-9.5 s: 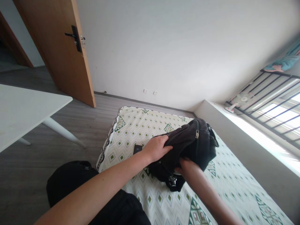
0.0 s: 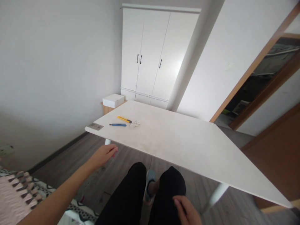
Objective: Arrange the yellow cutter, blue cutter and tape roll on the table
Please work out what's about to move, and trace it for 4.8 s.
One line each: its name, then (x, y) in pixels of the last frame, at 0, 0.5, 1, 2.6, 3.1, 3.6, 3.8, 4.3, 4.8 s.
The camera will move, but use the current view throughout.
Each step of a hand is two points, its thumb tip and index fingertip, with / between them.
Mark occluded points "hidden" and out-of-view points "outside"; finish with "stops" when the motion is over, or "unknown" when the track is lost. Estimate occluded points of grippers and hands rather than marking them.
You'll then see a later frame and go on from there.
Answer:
clear tape roll: (135, 124) (135, 124) (135, 124) (132, 124) (128, 126) (135, 123) (159, 127) (162, 134) (163, 134)
left hand: (117, 148)/(113, 156) (141, 143)/(140, 145) (148, 137)/(147, 139) (152, 136)/(151, 136) unknown
right hand: (175, 202)/(172, 202) (201, 153)/(197, 158) (198, 154)/(196, 158) (133, 126)/(131, 122) (129, 129)/(127, 126) (138, 125)/(136, 123) (160, 129)/(157, 126) (164, 138)/(161, 133) (165, 137)/(161, 131)

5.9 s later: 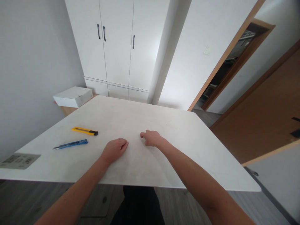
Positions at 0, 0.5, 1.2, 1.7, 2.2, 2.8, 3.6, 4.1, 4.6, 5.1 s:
yellow cutter: (85, 131) (85, 131) (85, 131) (85, 131) (85, 131) (85, 131) (85, 131) (85, 131) (93, 125) (182, 147)
clear tape roll: (143, 139) (147, 138) (144, 140) (145, 141) (147, 140) (144, 140) (177, 136) (180, 137) stops
right hand: (145, 144)/(141, 137) (160, 154)/(162, 142) (146, 144)/(142, 138) (147, 146)/(142, 139) (164, 158)/(164, 144) (146, 146)/(142, 137) (178, 143)/(177, 134) (118, 129)/(118, 131) (101, 129)/(103, 127) (189, 151)/(185, 148)

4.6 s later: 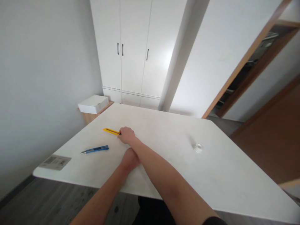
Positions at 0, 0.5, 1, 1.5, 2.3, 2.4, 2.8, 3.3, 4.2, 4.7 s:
yellow cutter: (113, 132) (202, 159) (199, 158) (203, 159) stops
blue cutter: (96, 149) (96, 149) (96, 149) (94, 150) (209, 168) stops
right hand: (120, 136)/(121, 134) (211, 165)/(206, 160) (202, 159)/(199, 152) (103, 149)/(103, 145) (216, 173)/(211, 169) (216, 173)/(210, 168) (173, 162)/(170, 156) (162, 161)/(160, 154) stops

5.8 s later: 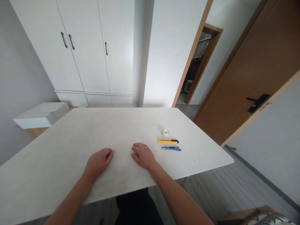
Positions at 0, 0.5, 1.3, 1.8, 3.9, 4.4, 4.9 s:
yellow cutter: (168, 141) (168, 141) (168, 141) (166, 141) (91, 144) (75, 153) (52, 167)
blue cutter: (172, 148) (172, 148) (167, 148) (168, 139) (85, 138) (71, 147) (51, 159)
clear tape roll: (165, 133) (165, 133) (165, 133) (165, 133) (83, 149) (82, 146) (82, 146)
right hand: (132, 155)/(131, 149) (132, 154)/(131, 149) (167, 147)/(165, 144) (173, 141)/(170, 140) (83, 146)/(91, 141) unknown

